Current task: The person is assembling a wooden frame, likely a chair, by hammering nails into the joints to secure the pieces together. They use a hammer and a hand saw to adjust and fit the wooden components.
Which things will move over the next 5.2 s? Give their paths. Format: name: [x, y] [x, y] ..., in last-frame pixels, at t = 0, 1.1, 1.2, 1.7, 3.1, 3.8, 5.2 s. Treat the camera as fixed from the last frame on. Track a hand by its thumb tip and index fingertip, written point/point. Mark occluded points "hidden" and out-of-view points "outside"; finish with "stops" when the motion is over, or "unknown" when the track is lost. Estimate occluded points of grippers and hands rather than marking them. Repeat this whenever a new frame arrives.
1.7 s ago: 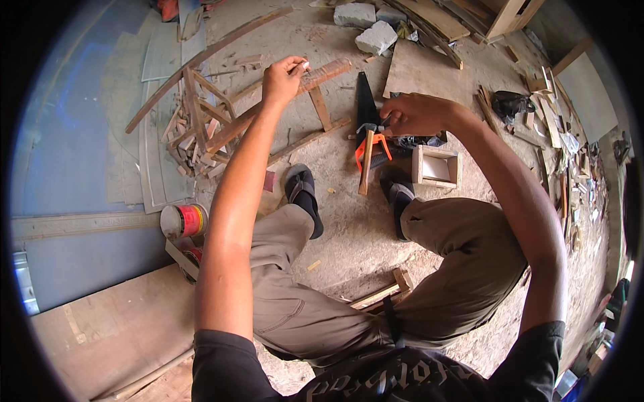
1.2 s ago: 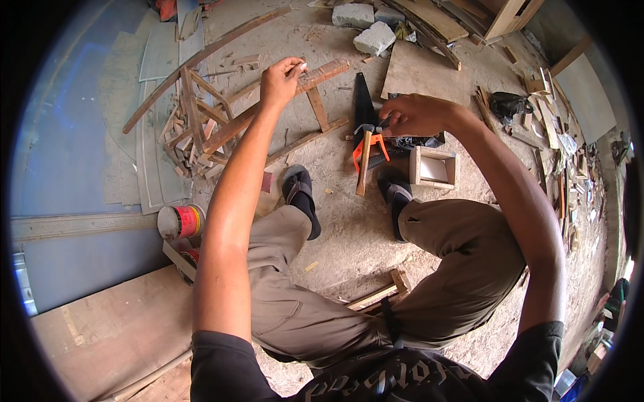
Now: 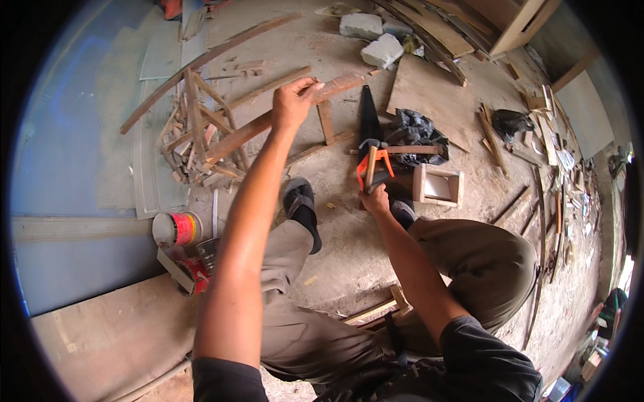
claw hammer with wooden handle: [370, 166] [377, 70] [375, 68] [357, 59] [353, 77] [347, 81] [351, 72]
small metal nail: [319, 86] [331, 82] stops
right hand: [359, 190]/[378, 188] [392, 94]/[396, 121] [392, 93]/[392, 124] [377, 95]/[381, 125] [373, 101]/[385, 127] [370, 100]/[384, 127] [371, 96]/[382, 128]

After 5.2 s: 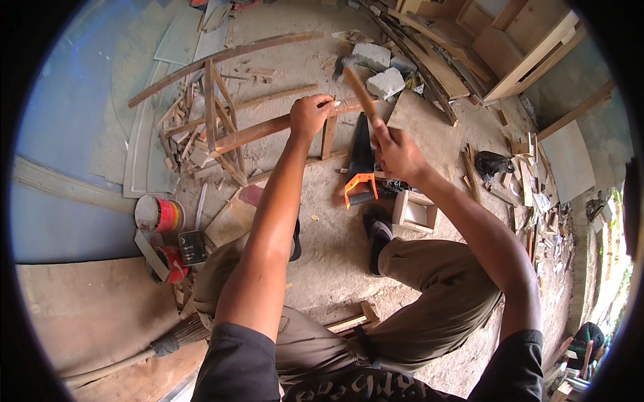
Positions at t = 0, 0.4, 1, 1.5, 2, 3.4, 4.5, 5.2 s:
claw hammer with wooden handle: [363, 97] [372, 87] [357, 108] [366, 77] [361, 103] [359, 109] [357, 102] [369, 100]
left hand: [336, 102]/[331, 97] [338, 106]/[333, 95] [304, 121]/[303, 117] stops

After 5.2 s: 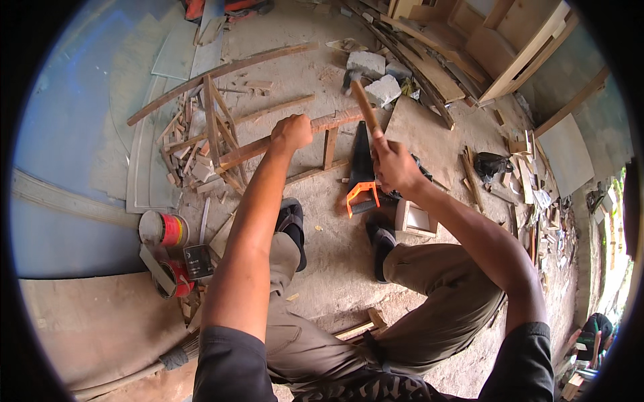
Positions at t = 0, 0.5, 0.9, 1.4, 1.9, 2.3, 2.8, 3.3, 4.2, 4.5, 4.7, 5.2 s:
claw hammer with wooden handle: [366, 110] [378, 87] [391, 87] [370, 94] [366, 104] [388, 78] [428, 10] [398, 21] [369, 119] [381, 225] [411, 64] [370, 233]
left hand: [303, 129]/[302, 126] [303, 129]/[303, 128] [304, 131]/[304, 128] [305, 131]/[305, 128] [321, 135]/[308, 129] [321, 131]/[313, 125] [316, 133]/[311, 127] [312, 131]/[308, 127] stops
right hand: [377, 130]/[378, 157] [387, 127]/[386, 154] [393, 126]/[389, 152] [389, 114]/[389, 148] [385, 123]/[385, 154] [396, 117]/[392, 146] [422, 73]/[406, 96] [411, 75]/[395, 104] [388, 148]/[378, 162] [393, 231]/[390, 256] [424, 122]/[402, 150] [377, 243]/[376, 263]

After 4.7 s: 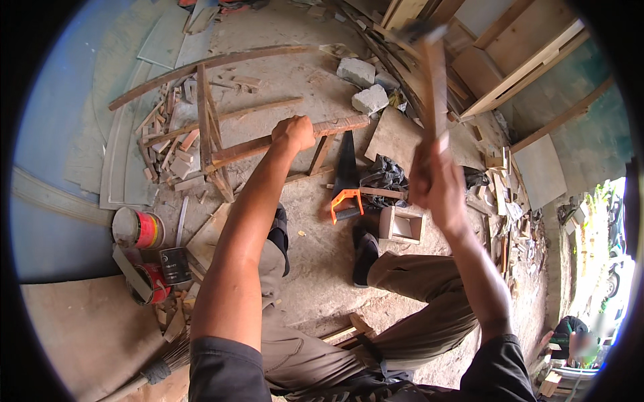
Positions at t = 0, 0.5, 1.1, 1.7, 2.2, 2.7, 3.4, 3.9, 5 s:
claw hammer with wooden handle: [435, 90] [358, 243] [361, 147] [466, 49] [461, 42] [424, 105] [410, 111] [375, 171] [530, 93]
right hand: [440, 145]/[413, 168] [365, 252]/[363, 272] [384, 164]/[375, 183] [440, 102]/[413, 120] [466, 90]/[425, 115] [433, 135]/[414, 161] [419, 155]/[395, 179] [376, 193]/[366, 213] [498, 121]/[450, 115]

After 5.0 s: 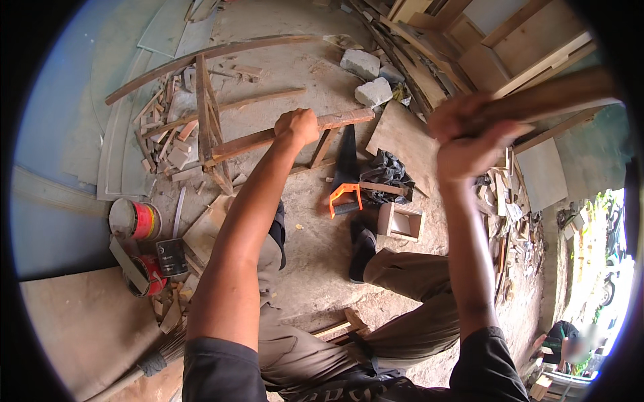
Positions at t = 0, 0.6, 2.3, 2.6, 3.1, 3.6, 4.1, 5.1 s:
claw hammer with wooden handle: [543, 100] [502, 64] [377, 158] [470, 100] [377, 148] [436, 112] [512, 88] [390, 189]
right hand: [508, 128]/[457, 116] [493, 119]/[439, 140] [390, 176]/[380, 194] [479, 152]/[443, 174] [386, 173]/[379, 198] [421, 145]/[395, 162] [511, 107]/[459, 115] [382, 218]/[370, 235]

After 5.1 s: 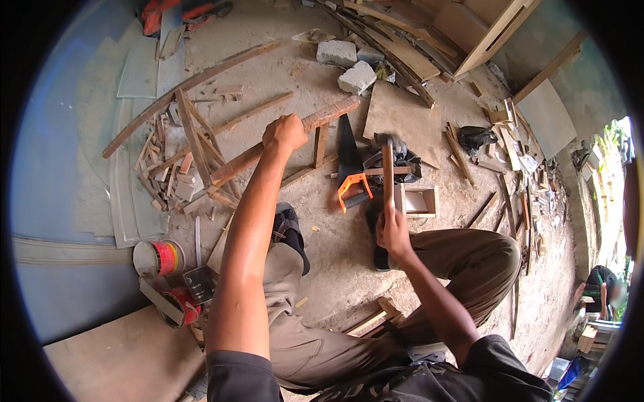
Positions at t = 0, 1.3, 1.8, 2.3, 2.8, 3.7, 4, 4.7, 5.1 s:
claw hammer with wooden handle: [388, 173] [347, 246] stops
wooden chair frame: [243, 160] [237, 161] [229, 164] [221, 148] [217, 125] [222, 141] [224, 141] [227, 146] [232, 148]
left hand: [297, 134]/[295, 132] [188, 180]/[199, 185] [216, 194]/[210, 184] [214, 175]/[206, 169] [208, 151]/[195, 149] [215, 170]/[205, 165] [220, 172]/[211, 164] [228, 170]/[219, 165] [232, 172]/[220, 165]
right hand: [388, 203]/[381, 223] [256, 164]/[248, 135] [249, 161]/[250, 141] [245, 141]/[247, 124] [237, 120]/[240, 98] [223, 150]/[207, 132] [227, 150]/[209, 132] [230, 155]/[214, 138] [235, 157]/[219, 139]

